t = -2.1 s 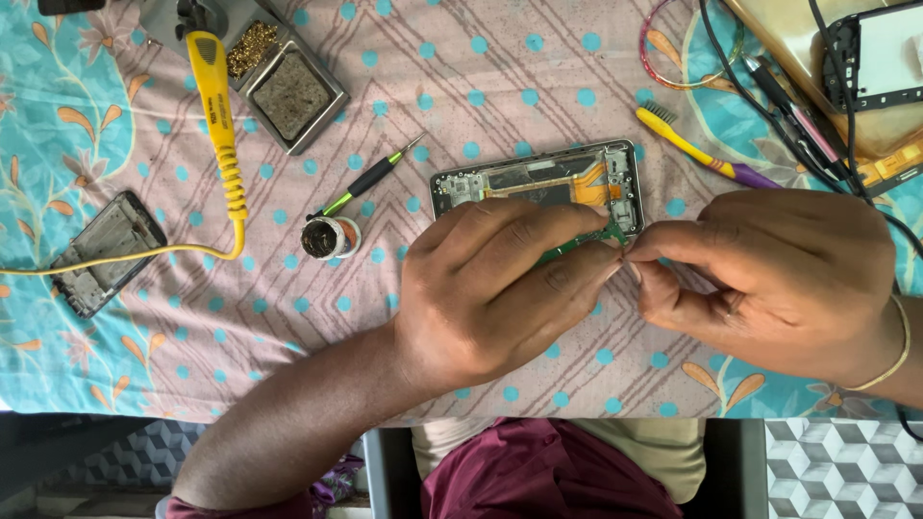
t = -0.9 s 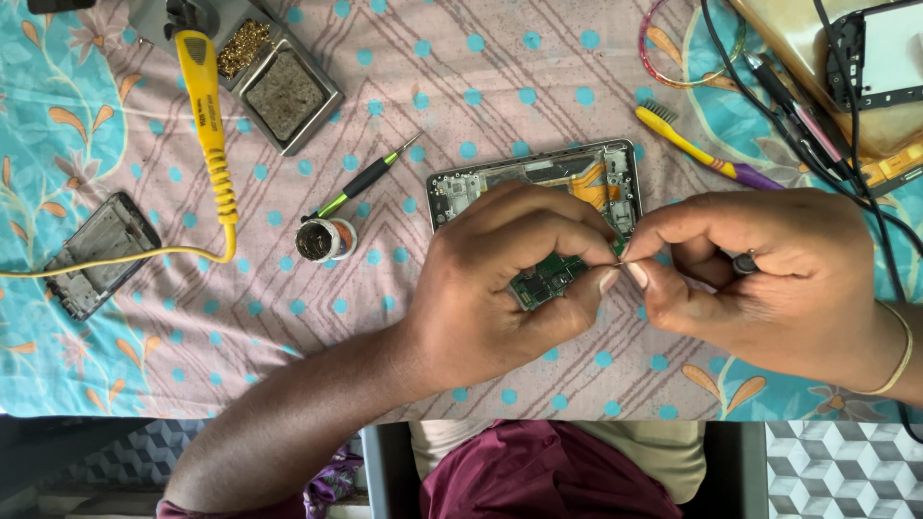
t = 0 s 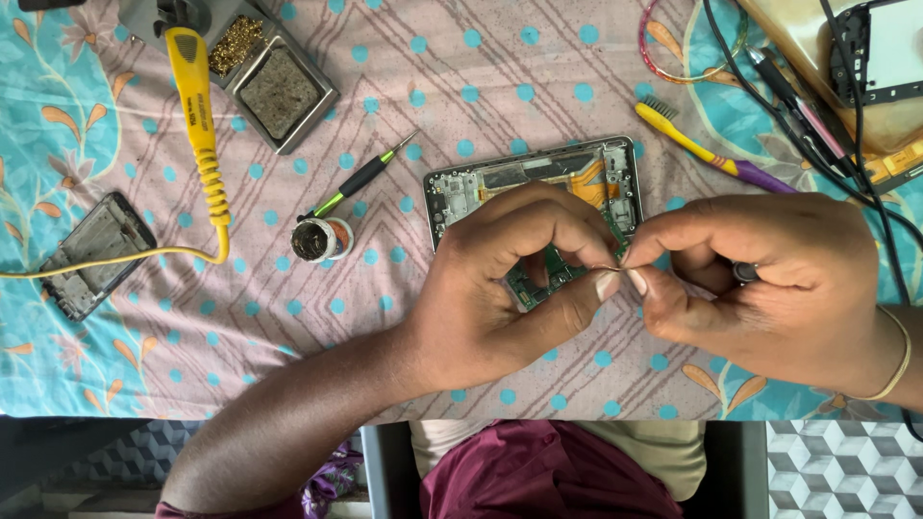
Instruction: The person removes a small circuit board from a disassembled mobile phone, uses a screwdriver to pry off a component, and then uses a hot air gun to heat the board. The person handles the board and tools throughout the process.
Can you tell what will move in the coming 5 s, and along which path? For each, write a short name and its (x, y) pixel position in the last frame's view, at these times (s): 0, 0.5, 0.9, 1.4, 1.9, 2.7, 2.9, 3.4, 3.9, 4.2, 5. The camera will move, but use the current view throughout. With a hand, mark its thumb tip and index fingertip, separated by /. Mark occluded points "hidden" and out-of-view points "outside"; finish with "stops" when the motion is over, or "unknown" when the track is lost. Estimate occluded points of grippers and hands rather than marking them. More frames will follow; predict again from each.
black and white screwdriver: (746, 271) (745, 293) (745, 311) (744, 335) (732, 321) (753, 292) (753, 293) (760, 273) (767, 268) (756, 268) (724, 262)
thin piece of wire: (616, 270) (613, 277) (613, 274) (616, 282) (622, 270) (632, 260) (631, 258) (628, 253) (619, 237) (611, 239) (599, 243)
left hand: (611, 285)/(590, 275) (603, 292)/(589, 285) (608, 288)/(592, 289) (619, 307)/(608, 276) (595, 280)/(597, 262) (601, 284)/(596, 205) (629, 301)/(617, 245) (605, 271)/(590, 254) (572, 240)/(560, 235) (555, 226)/(556, 220) (546, 228)/(549, 194)
right hand: (633, 272)/(641, 249) (629, 281)/(641, 250) (635, 279)/(638, 235) (628, 276)/(644, 254) (622, 273)/(642, 253) (631, 263)/(655, 247) (627, 271)/(654, 242) (643, 262)/(662, 233) (648, 257)/(671, 229) (645, 253)/(658, 236) (635, 263)/(635, 243)

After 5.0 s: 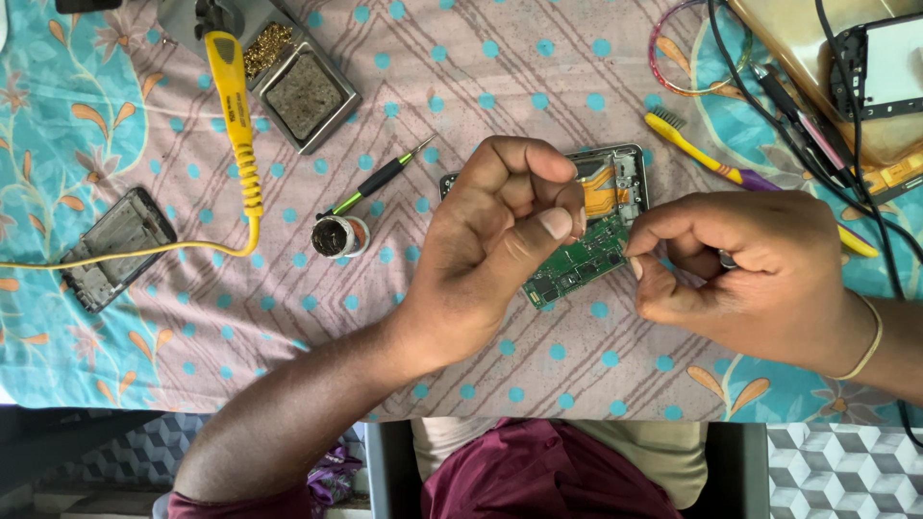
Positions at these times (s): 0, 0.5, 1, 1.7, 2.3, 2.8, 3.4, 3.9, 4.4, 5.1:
black and white screwdriver: (727, 259) (784, 219) (768, 246) (771, 219) (772, 220) (769, 219) (774, 217) (764, 219) stops
thin piece of wire: (606, 239) (616, 240) (627, 241) (632, 216) (645, 223) (649, 219) (648, 229) (669, 212) (664, 223) (645, 226)
left hand: (556, 222)/(559, 189) (573, 218)/(552, 168) (594, 239)/(570, 158) (603, 220)/(573, 145) (627, 252)/(627, 240) (616, 257)/(614, 253) (606, 248)/(600, 246) (609, 252)/(609, 244) (608, 252)/(604, 244) (596, 247)/(595, 246)
right hand: (639, 261)/(641, 241) (677, 208)/(658, 181) (636, 255)/(643, 225) (657, 231)/(662, 218) (664, 226)/(669, 218) (669, 224)/(672, 219) (675, 244)/(683, 237) (670, 236)/(639, 194) (666, 242)/(665, 233) (670, 247)/(649, 209)

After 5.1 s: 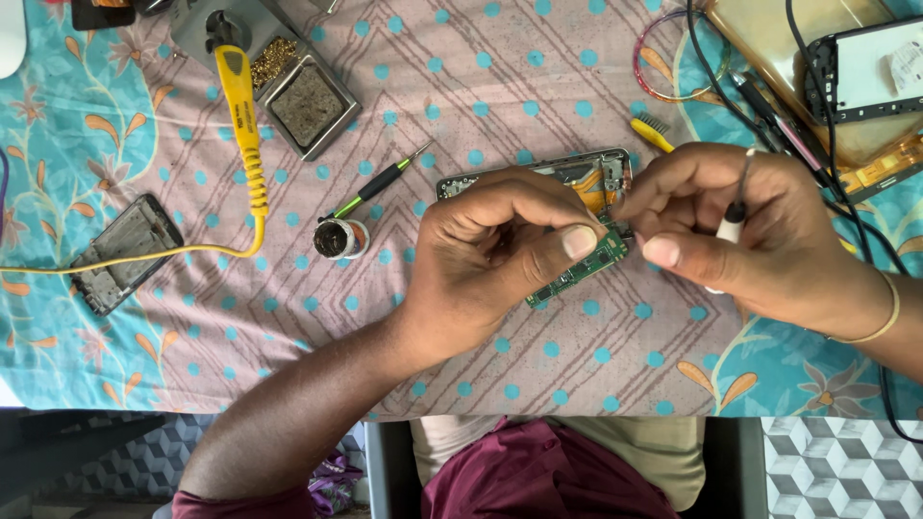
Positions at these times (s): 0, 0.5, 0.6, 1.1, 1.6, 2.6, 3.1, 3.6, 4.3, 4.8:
green circuit board: (581, 267) (581, 267) (581, 267) (581, 267) (581, 267) (571, 257) stops
black and white screwdriver: (733, 219) (740, 216) (741, 216) (739, 219) (730, 228) (684, 208) (691, 198) (692, 212) (707, 198) (701, 207)
thin piece of wire: (620, 225) (652, 210) (629, 233) (642, 228) (588, 232) hidden hidden hidden hidden hidden
left hand: (576, 245)/(576, 245) (585, 254)/(583, 251) (586, 255)/(584, 251) (579, 254)/(575, 256) (555, 246)/(549, 252) (528, 280)/(521, 270) (537, 270)/(528, 264) (561, 270)/(555, 255) (548, 256)/(547, 243) (532, 285)/(523, 279)
right hand: (648, 247)/(628, 212) (657, 229)/(643, 223) (660, 232)/(651, 227) (656, 244)/(647, 246) (657, 281)/(661, 284) (633, 255)/(630, 238) (631, 238)/(625, 226) (612, 256)/(601, 233) (624, 245)/(609, 230) (633, 246)/(602, 239)

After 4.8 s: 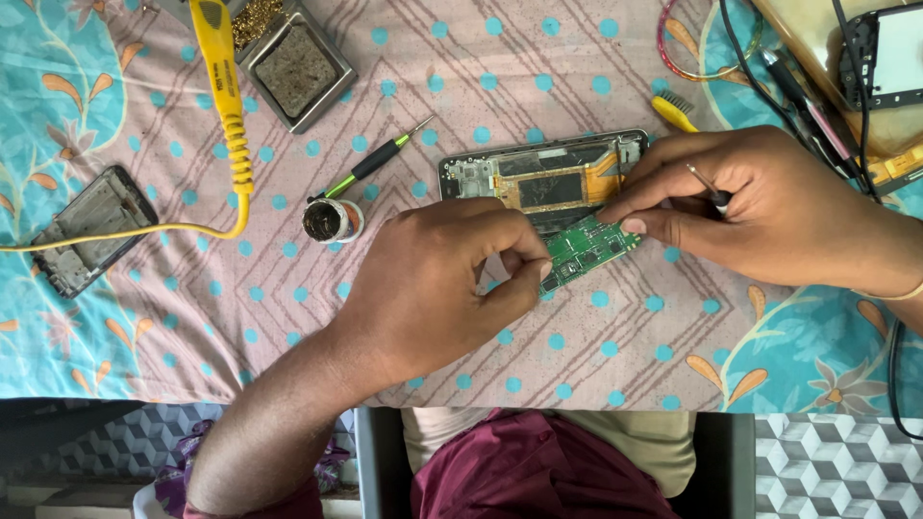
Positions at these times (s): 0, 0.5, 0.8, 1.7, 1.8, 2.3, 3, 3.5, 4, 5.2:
black and white screwdriver: (717, 195) (701, 194) (697, 197) (686, 204) (685, 203) (679, 209) (675, 213) (672, 244) (690, 258) (666, 261)
left hand: (538, 275)/(528, 268) (541, 271)/(526, 267) (534, 265)/(522, 260) (511, 236)/(500, 233) (513, 242)/(498, 229) (573, 264)/(562, 216) (575, 229)/(564, 224) (554, 246)/(554, 241) (546, 258)/(550, 248) (581, 256)/(562, 225)
right hand: (642, 234)/(608, 225) (624, 237)/(611, 210) (620, 232)/(593, 197) (616, 234)/(597, 203) (616, 235)/(603, 203) (619, 236)/(621, 211) (620, 237)/(614, 207) (640, 255)/(616, 215) (643, 254)/(622, 217) (627, 271)/(640, 221)

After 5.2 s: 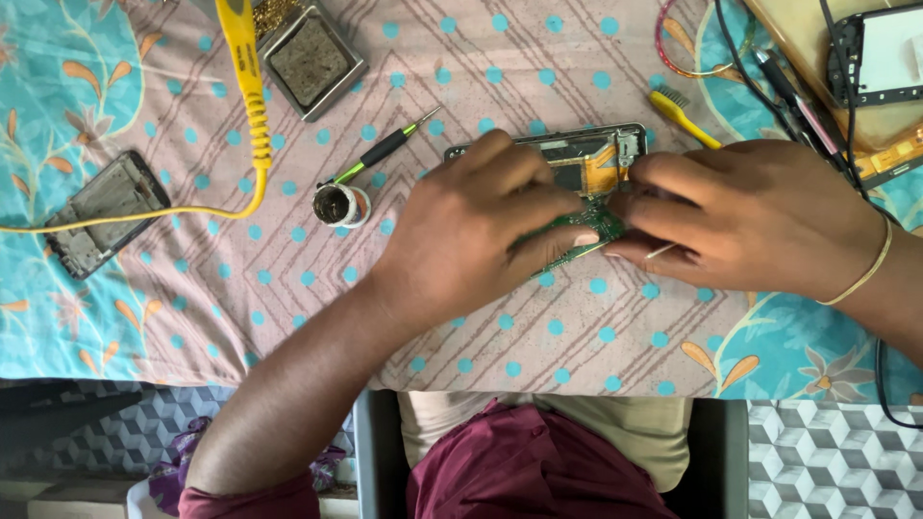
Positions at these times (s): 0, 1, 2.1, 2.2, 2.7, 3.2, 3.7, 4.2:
green circuit board: (580, 231) (546, 208) stops
black and white screwdriver: (663, 251) (707, 115) hidden hidden (563, 103) stops
yellow soldering iron: (244, 50) (244, 50) (252, 71) (229, 71) (650, 279) (802, 397) (768, 390) (766, 385)
thin piece of wire: hidden hidden (389, 345) (396, 346) (476, 285) (561, 222) (547, 216) hidden
left hand: (584, 242)/(565, 213) (500, 153)/(482, 150) (361, 352)/(377, 354) (373, 347)/(378, 353) (353, 459)/(327, 461) (554, 238)/(538, 218) (542, 229)/(534, 227) (545, 228)/(533, 225)
right hand: (626, 262)/(638, 213) (655, 132)/(679, 80) (254, 65)/(243, 57) (244, 85)/(243, 73) (660, 356)/(632, 313) (774, 419)/(762, 411) (745, 435)/(732, 421) (734, 437)/(727, 415)

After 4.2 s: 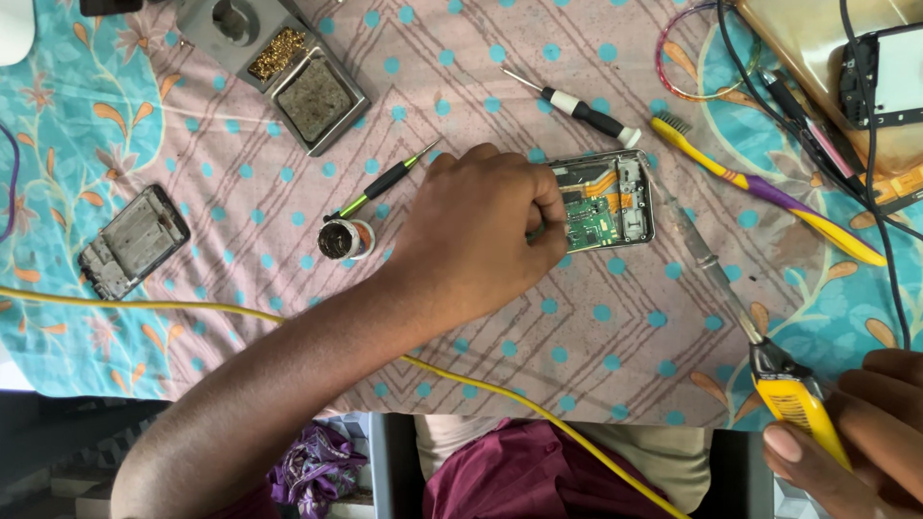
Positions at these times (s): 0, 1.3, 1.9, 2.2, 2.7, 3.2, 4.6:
yellow soldering iron: (793, 404) (870, 319) (801, 243) (780, 327) (779, 401) (763, 393) (739, 371)
left hand: (553, 238)/(540, 235) (487, 230)/(488, 199) (474, 237)/(474, 206) (476, 235)/(474, 201) (480, 239)/(475, 199) (484, 241)/(476, 202) (479, 240)/(468, 210)
right hand: (756, 454)/(747, 437) (794, 424)/(795, 388) (768, 297)/(760, 275) (768, 320)/(776, 302) (757, 411)/(754, 383) (751, 423)/(741, 386) (755, 403)/(746, 372)

